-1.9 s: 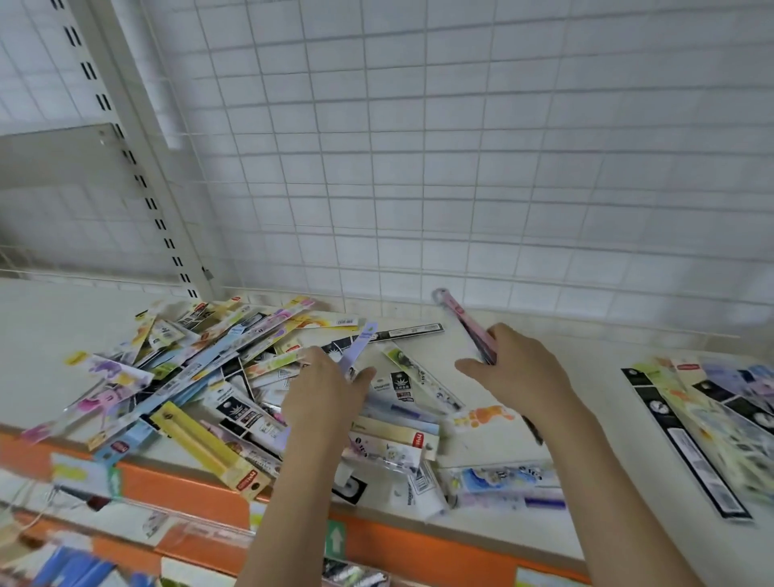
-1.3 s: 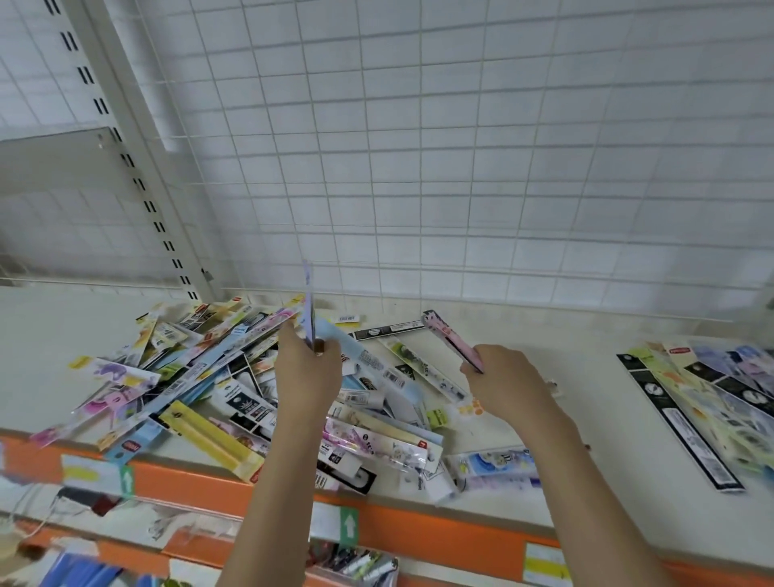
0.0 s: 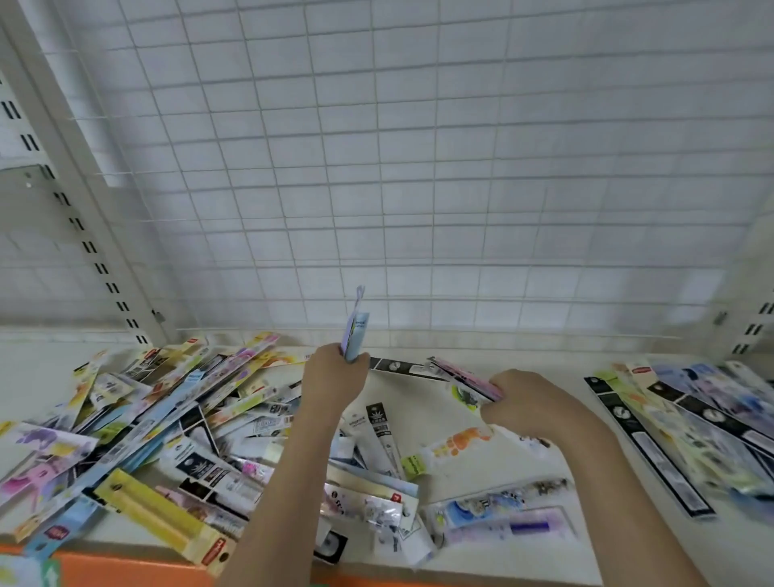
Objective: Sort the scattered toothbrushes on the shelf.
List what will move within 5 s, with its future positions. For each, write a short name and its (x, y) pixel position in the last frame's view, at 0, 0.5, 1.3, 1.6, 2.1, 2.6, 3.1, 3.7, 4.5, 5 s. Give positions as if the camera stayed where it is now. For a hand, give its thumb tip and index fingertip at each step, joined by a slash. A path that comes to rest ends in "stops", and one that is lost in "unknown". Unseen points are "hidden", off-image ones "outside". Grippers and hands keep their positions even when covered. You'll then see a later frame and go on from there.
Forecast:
bunch of lavender, blue and black toothbrush packs: (353, 336) (388, 350) (386, 344) (345, 331) (304, 369) (311, 410) (318, 410) (312, 401) (262, 392) (300, 381)
bunch of pink and multicolored toothbrush packs: (478, 385) (492, 386) (499, 392) (476, 424) (478, 404) (480, 486) (523, 440) (534, 370) (477, 361) (566, 372)
slim black toothbrush pack: (402, 368) (424, 402) (398, 399) (359, 362) (315, 360) (325, 392) (332, 394) (326, 386) (270, 373) (309, 365)
green and white toothbrush pack: (472, 401) (489, 398) hidden hidden hidden hidden hidden hidden hidden hidden
orange-patterned toothbrush pack: (457, 444) (457, 444) (457, 444) (454, 452) (465, 409) hidden hidden hidden hidden hidden
blue cartoon toothbrush pack: (496, 502) (496, 502) (496, 502) (496, 502) (496, 502) (467, 506) (497, 436) (512, 360) hidden hidden
left hand: (361, 355)/(348, 372) (409, 371)/(384, 385) (381, 368)/(381, 380) (354, 339)/(358, 341) (318, 369)/(325, 378) (333, 405)/(315, 447) (340, 404)/(325, 445) (332, 398)/(320, 434) (293, 389)/(278, 411) (326, 383)/(313, 399)
right hand: (487, 409)/(501, 411) (501, 410)/(516, 413) (494, 401)/(519, 418) (462, 460)/(487, 454) (475, 412)/(488, 418) (466, 556)/(480, 500) (528, 448)/(549, 464) (527, 386)/(514, 382) (448, 380)/(463, 388) (564, 415)/(592, 394)

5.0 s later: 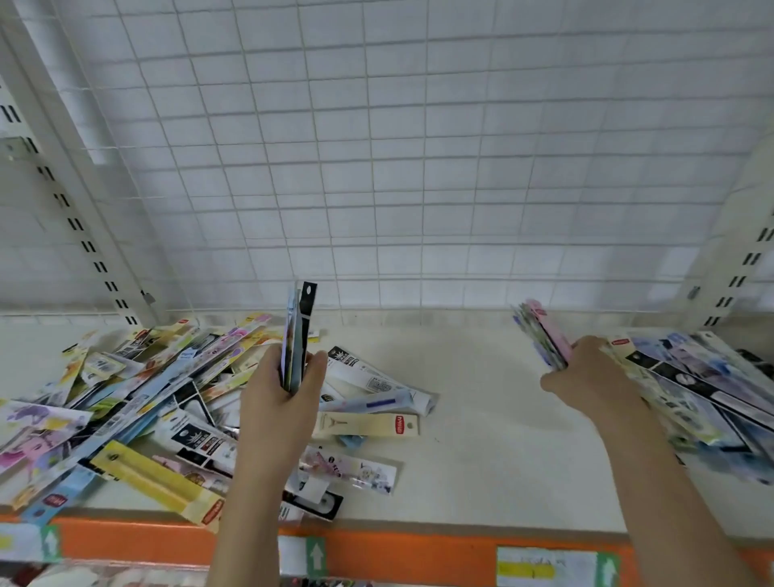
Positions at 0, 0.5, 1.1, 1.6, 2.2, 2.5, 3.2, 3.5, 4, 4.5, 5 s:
bunch of lavender, blue and black toothbrush packs: (295, 349) (330, 342) (244, 362) (191, 393) (149, 386) (131, 374) (148, 381) (164, 376) (132, 382) (191, 361) (209, 348)
bunch of pink and multicolored toothbrush packs: (550, 341) (580, 365) (567, 384) stops
bunch of black-and-white toothbrush packs: hidden hidden hidden (347, 372) (302, 393) (328, 363) (365, 353) (369, 354) (357, 357) (330, 340) (312, 343)
slim black toothbrush pack: (304, 333) (339, 327) (256, 344) hidden hidden hidden hidden hidden hidden hidden hidden
cream and yellow toothbrush pack: (365, 425) (365, 425) (365, 425) (365, 425) (297, 426) (313, 408) (286, 362) (296, 368) (285, 380) (242, 362) (206, 372)
light blue toothbrush pack: (369, 402) (369, 402) (369, 402) (369, 402) hidden hidden (308, 363) (317, 362) (310, 384) (274, 365) (199, 373)
left hand: (320, 350)/(308, 367) (356, 345)/(343, 360) (273, 361)/(265, 379) (218, 393)/(202, 430) (175, 388)/(150, 428) (156, 376)/(148, 404) (174, 386)/(148, 414) (184, 385)/(171, 409) (149, 387)/(150, 402) (216, 372)/(204, 390) (217, 351)/(224, 376)
right hand: (547, 382)/(574, 363) (576, 389)/(603, 377) (383, 370)/(397, 359) (373, 377)/(374, 382) (309, 428)/(330, 409) (328, 381)/(339, 376) (348, 350)/(323, 346) (351, 361)/(336, 346) (337, 358)/(329, 366) (312, 344)/(299, 344) (289, 354)/(285, 371)

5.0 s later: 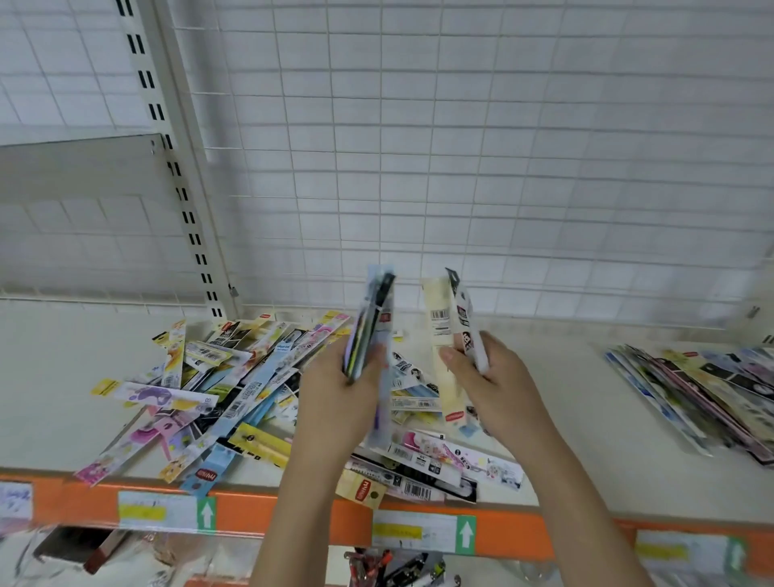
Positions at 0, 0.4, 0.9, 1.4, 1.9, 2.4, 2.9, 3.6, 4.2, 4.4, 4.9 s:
bunch of lavender, blue and black toothbrush packs: (369, 336) (260, 351) (221, 358) (183, 379) (218, 374) (235, 387) (271, 398) (350, 366) (416, 358) (400, 348) (225, 374)
bunch of black-and-white toothbrush packs: (464, 336) (482, 334) (446, 347) (375, 343) (378, 417) (419, 379) (394, 443) (472, 370) (526, 394) (510, 400) (457, 387)
cream and yellow toothbrush pack: (445, 351) (460, 347) (429, 372) (372, 361) hidden hidden hidden hidden hidden hidden hidden
light blue toothbrush pack: (383, 357) (285, 370) (232, 349) hidden hidden hidden hidden hidden hidden hidden hidden
left hand: (379, 340)/(380, 364) (276, 349)/(293, 371) (238, 356)/(234, 395) (199, 385)/(196, 407) (234, 383)/(231, 407) (247, 396)/(239, 423) (282, 407)/(263, 441) (343, 378)/(325, 401) (403, 383)/(390, 376) (392, 370)/(386, 386) (247, 370)/(247, 391)
right hand: (442, 345)/(437, 361) (466, 339)/(463, 376) (414, 345)/(413, 363) (369, 354)/(363, 365) (356, 461)/(353, 401) (415, 387)/(433, 409) (373, 462)/(410, 466) (463, 376)/(487, 409) (514, 405)/(528, 428) (505, 414)/(521, 436) (453, 398)/(471, 420)

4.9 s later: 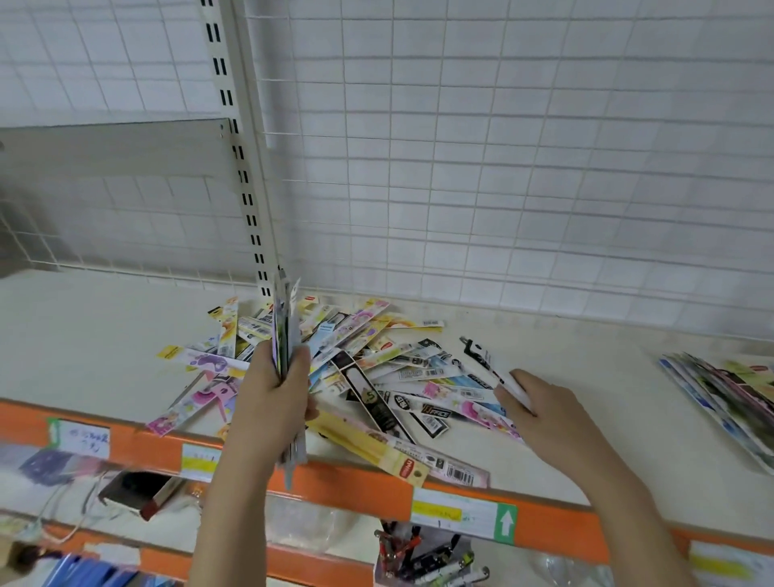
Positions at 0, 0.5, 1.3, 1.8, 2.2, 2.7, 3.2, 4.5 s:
bunch of lavender, blue and black toothbrush packs: (284, 345) (339, 348) (358, 300) (276, 337) (236, 349) (213, 358) (199, 368) (355, 366)
bunch of black-and-white toothbrush packs: (503, 379) (489, 389) (478, 368) (435, 386) (439, 358) (394, 404) (410, 385) (486, 364)
yellow toothbrush pack with red logo: (360, 444) (360, 444) (360, 444) (360, 444) (360, 444) (360, 444) (360, 444) (377, 392)
black toothbrush pack with barcode: (369, 397) (369, 397) (373, 365) (289, 389) (249, 420) hidden hidden hidden
left hand: (304, 343)/(304, 363) (349, 365)/(325, 387) (366, 320)/(359, 328) (287, 333)/(294, 333) (257, 342)/(255, 355) (236, 356)/(234, 376) (224, 367)/(224, 384) (354, 382)/(342, 398)
right hand: (498, 389)/(517, 412) (479, 398)/(498, 415) (476, 379)/(489, 392) (429, 394)/(444, 399) (424, 373)/(448, 365) (382, 441)/(397, 414) (400, 418)/(419, 406) (488, 382)/(489, 392)

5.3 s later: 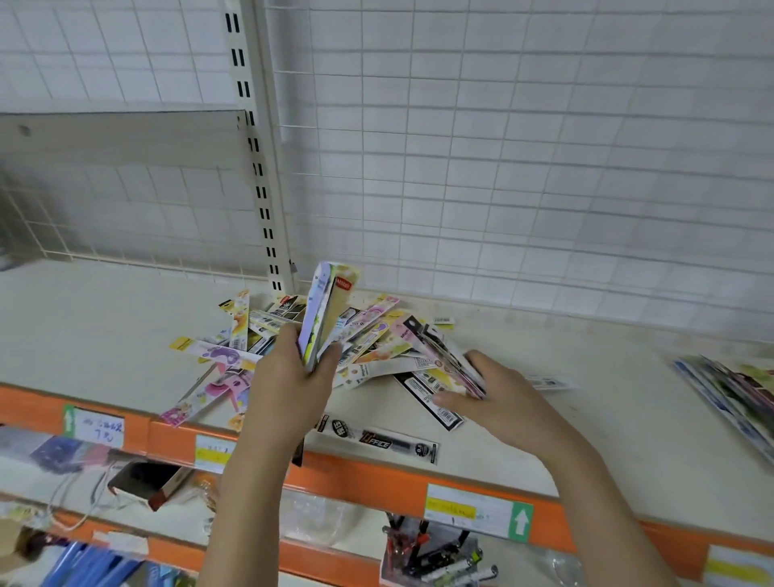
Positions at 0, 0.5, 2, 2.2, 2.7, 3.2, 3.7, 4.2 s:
bunch of lavender, blue and black toothbrush packs: (322, 324) (321, 340) (255, 342) (293, 332) (399, 302) (533, 303) (558, 333) (682, 375)
bunch of black-and-white toothbrush packs: (452, 363) (502, 359) (363, 380) (423, 341) (652, 313) (698, 331) outside outside
yellow toothbrush pack with red logo: (335, 306) (343, 316) (270, 317) (311, 308) (426, 275) (573, 273) (674, 350) (763, 418)
left hand: (334, 339)/(319, 346) (326, 352)/(314, 376) (262, 355)/(252, 375) (301, 344)/(288, 363) (425, 307)/(419, 315) (590, 308)/(582, 310) (612, 357)/(605, 353) (731, 387)/(707, 383)
right hand: (431, 392)/(446, 381) (521, 390)/(514, 388) (377, 391)/(376, 377) (431, 360)/(433, 350) (610, 316)/(630, 318) (647, 369)/(666, 374) outside outside

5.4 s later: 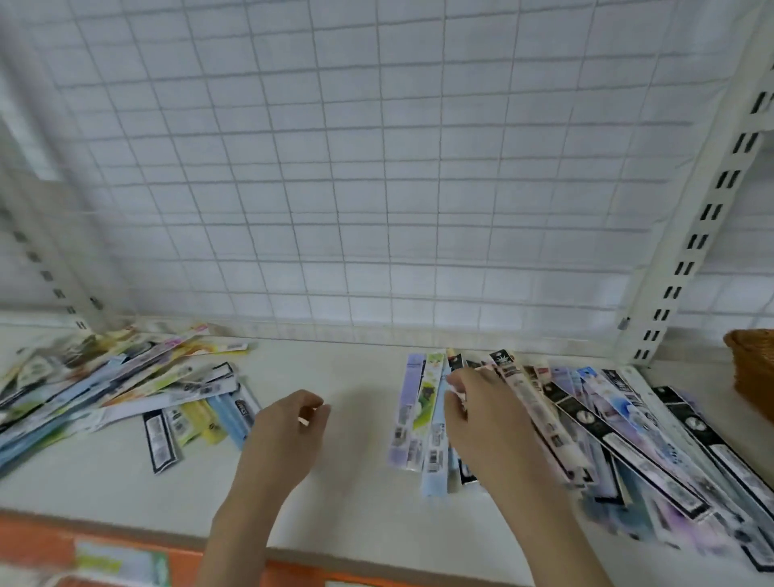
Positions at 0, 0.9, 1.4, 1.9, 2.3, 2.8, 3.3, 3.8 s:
white and orange cartoon toothbrush pack: (1, 367) (1, 367) (1, 367) (1, 367) (1, 367) (1, 367) (1, 367) outside
left hand: (322, 398)/(323, 397) outside outside outside outside outside outside outside
right hand: (449, 380)/(444, 368) (140, 407)/(146, 410) (104, 391)/(109, 393) (99, 382)/(89, 396) (69, 374)/(66, 387) (38, 357)/(40, 366) (118, 342)/(94, 353) (85, 347)/(67, 359)

